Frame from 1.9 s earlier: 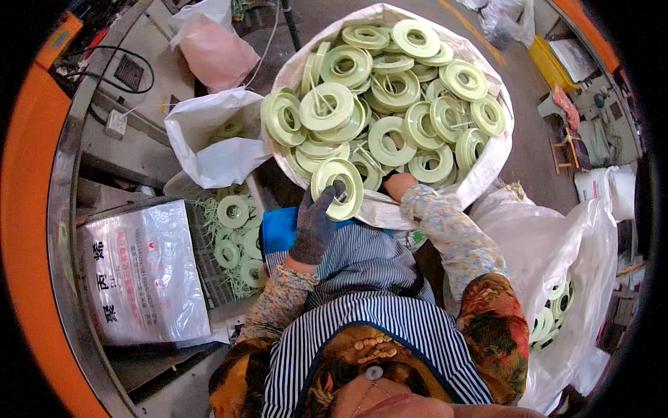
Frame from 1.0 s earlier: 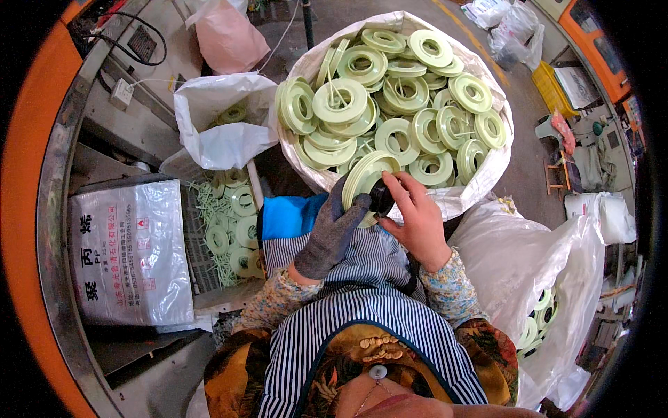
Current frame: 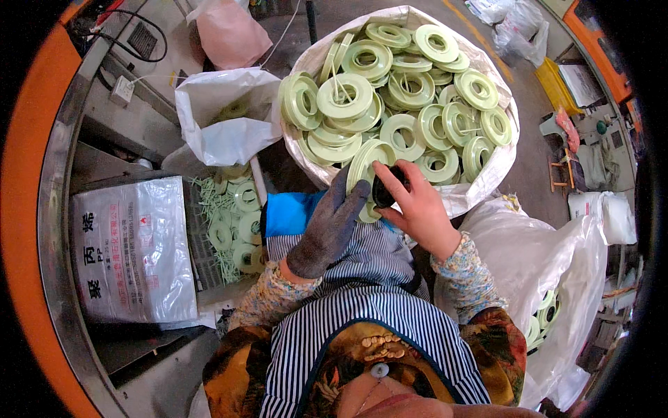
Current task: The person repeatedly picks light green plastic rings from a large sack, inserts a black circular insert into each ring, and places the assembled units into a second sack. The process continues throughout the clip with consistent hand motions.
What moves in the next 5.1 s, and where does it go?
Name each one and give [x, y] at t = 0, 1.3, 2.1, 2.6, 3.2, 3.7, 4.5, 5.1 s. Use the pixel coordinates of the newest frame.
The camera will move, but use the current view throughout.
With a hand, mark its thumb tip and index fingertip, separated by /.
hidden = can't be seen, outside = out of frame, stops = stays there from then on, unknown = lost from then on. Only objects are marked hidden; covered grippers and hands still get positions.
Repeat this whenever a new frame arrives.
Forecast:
light green plastic ring: [369, 178] [360, 190] [368, 197] [384, 200] [396, 198] [393, 182] [372, 179] [369, 192]
black circular insert: [387, 186] [377, 200] [382, 199] [392, 203] [402, 192] [395, 170] [385, 178] [381, 195]
left hand: [362, 201]/[372, 176] [354, 224]/[370, 191] [360, 219]/[380, 190] [367, 220]/[384, 185] [390, 200]/[397, 177] [373, 168]/[388, 160] [367, 183]/[371, 163] [359, 187]/[370, 164]
right hand: [381, 211]/[377, 163] [378, 225]/[376, 173] [383, 208]/[397, 182] [401, 207]/[406, 178] [421, 191]/[421, 181] [419, 181]/[427, 158] [390, 203]/[397, 156] [394, 209]/[370, 201]

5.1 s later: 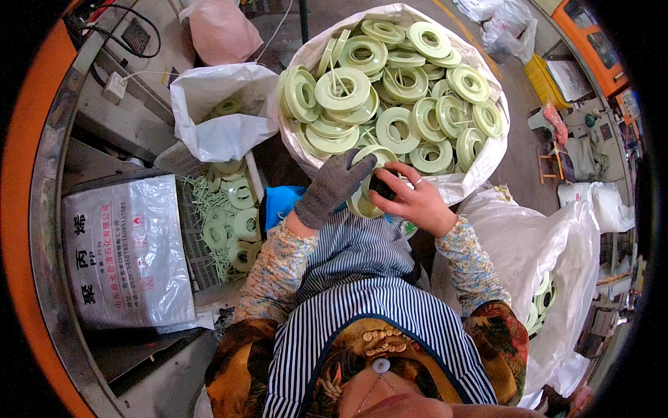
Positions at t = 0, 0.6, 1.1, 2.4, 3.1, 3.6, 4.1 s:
light green plastic ring: [371, 181] [365, 167] [367, 166] [365, 179] [360, 181] [383, 196] [571, 316]
black circular insert: [383, 184] [386, 186] [384, 178] [380, 190] [372, 185] [390, 193] [572, 318]
left hand: [361, 177]/[371, 154] [361, 201]/[368, 174] [370, 197]/[357, 157] [376, 202]/[367, 168] [364, 180]/[361, 165] [357, 174]/[368, 169] [390, 152]/[397, 137]
right hand: [395, 197]/[373, 189] [388, 202]/[377, 177] [379, 199]/[379, 155] [380, 211]/[378, 169] [392, 186]/[381, 174] [420, 185]/[409, 179] [395, 182]/[392, 180]

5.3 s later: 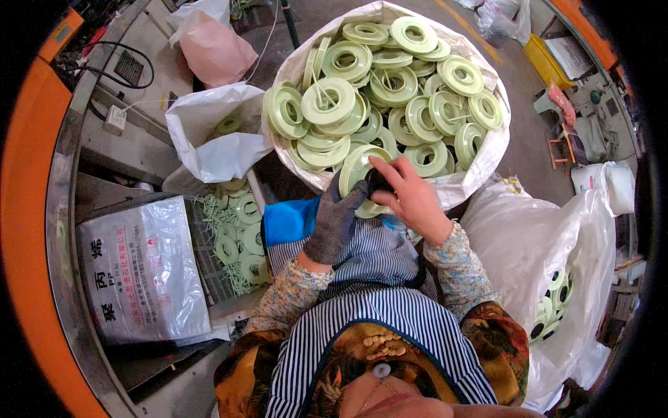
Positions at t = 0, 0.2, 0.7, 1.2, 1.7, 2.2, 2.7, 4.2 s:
light green plastic ring: [364, 178] [365, 180] [364, 177] [359, 169] [355, 172] [374, 176] [358, 193] hidden
black circular insert: [379, 183] [381, 185] [382, 182] [371, 175] [373, 181] [399, 196] [370, 196] hidden
light green plastic ring: [328, 101] [328, 101] [328, 101] [328, 101] [328, 101] [328, 101] [328, 101] [310, 138]
left hand: [369, 192]/[362, 166] [363, 200]/[366, 172] [353, 199]/[367, 171] [356, 191]/[355, 159] [359, 196]/[348, 166] [386, 201]/[369, 164] [351, 203]/[350, 181] [298, 144]/[300, 133]
right hand: [379, 194]/[375, 162] [381, 207]/[375, 163] [385, 206]/[370, 168] [381, 201]/[365, 160] [368, 205]/[373, 158] [386, 181]/[380, 174] [395, 200]/[373, 178] [400, 183]/[402, 179]

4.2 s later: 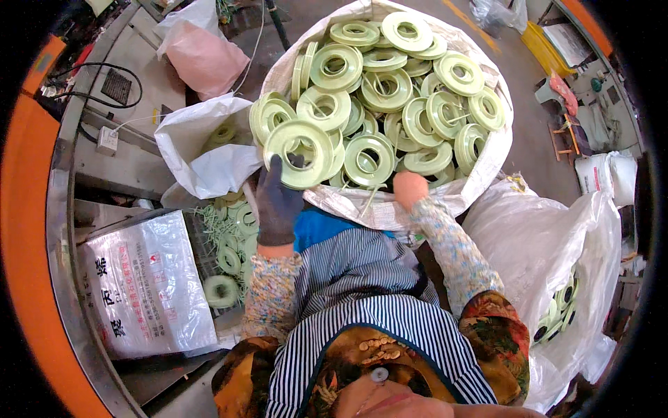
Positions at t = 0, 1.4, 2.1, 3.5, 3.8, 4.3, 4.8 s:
light green plastic ring: [299, 154] [367, 200] hidden hidden hidden hidden hidden
light green plastic ring: [369, 160] [369, 160] [374, 160] [333, 198] [335, 202] [342, 207] [342, 207]
black circular insert: hidden hidden hidden [358, 180] [355, 200] [362, 204] [364, 204]
left hand: [287, 161]/[289, 148] [353, 215]/[358, 192] [371, 153]/[362, 133] [314, 200]/[321, 182] [334, 216]/[323, 192] [342, 223]/[344, 204] [345, 217]/[331, 186]
right hand: [399, 187]/[401, 183] [385, 213]/[382, 179] [502, 187]/[469, 159] [373, 200]/[367, 178] [361, 221]/[358, 209] [372, 225]/[370, 216] [374, 226]/[371, 214]

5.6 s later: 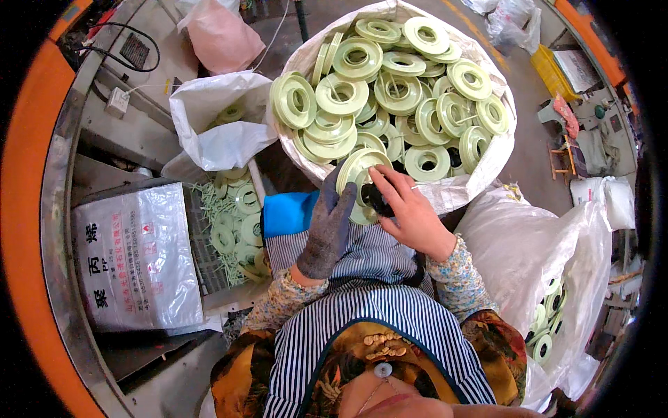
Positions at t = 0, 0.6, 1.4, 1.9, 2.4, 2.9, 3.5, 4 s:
light green plastic ring: [363, 185] [368, 179] [369, 174] [366, 183] [365, 184] [464, 170] hidden hidden
black circular insert: [380, 196] [383, 192] [382, 182] [378, 188] [375, 188] [474, 171] hidden hidden
left hand: [353, 204]/[359, 174] [366, 194]/[355, 164] [366, 189]/[353, 160] [357, 190]/[352, 165] [349, 184]/[345, 161] [356, 177]/[351, 159] [371, 148]/[376, 146] [365, 155]/[376, 144]
right hand: [378, 220]/[373, 170] [382, 217]/[378, 172] [367, 203]/[388, 159] [367, 204]/[385, 163] [375, 207]/[378, 168] [472, 186]/[465, 165] [374, 186]/[378, 185] [385, 184]/[386, 179]

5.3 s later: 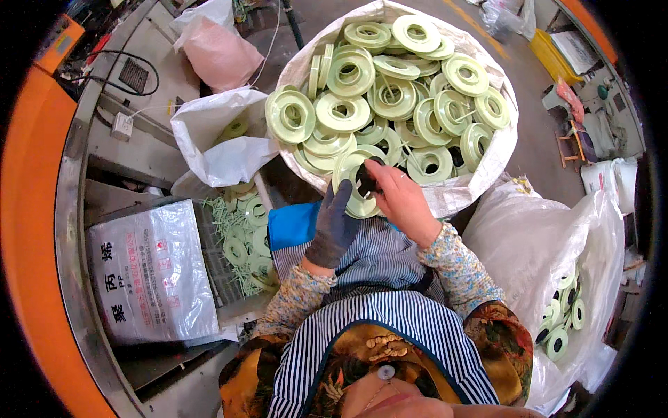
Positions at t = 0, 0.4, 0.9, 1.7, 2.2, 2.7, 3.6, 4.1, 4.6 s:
light green plastic ring: [360, 182] [357, 186] [363, 187] [371, 189] [372, 195] [600, 263] hidden hidden hidden
black circular insert: [369, 177] [375, 186] [380, 191] [390, 195] [383, 197] hidden hidden hidden hidden
light green plastic ring: hidden hidden hidden hidden [372, 159] [372, 159] [360, 154] [328, 166] [284, 187]
left hand: [368, 204]/[353, 173] [347, 188]/[355, 170] [364, 208]/[360, 179] [368, 207]/[375, 187] [364, 210]/[363, 186] [377, 165]/[376, 151] [348, 167]/[340, 151] [315, 179]/[305, 172] [276, 203]/[271, 198]
right hand: [378, 195]/[369, 163] [374, 209]/[375, 167] [377, 213]/[382, 164] [380, 198]/[397, 171] [416, 200]/[407, 174] [486, 194]/[476, 172] [384, 196]/[385, 193] [372, 185]/[379, 176] [363, 170]/[360, 161]

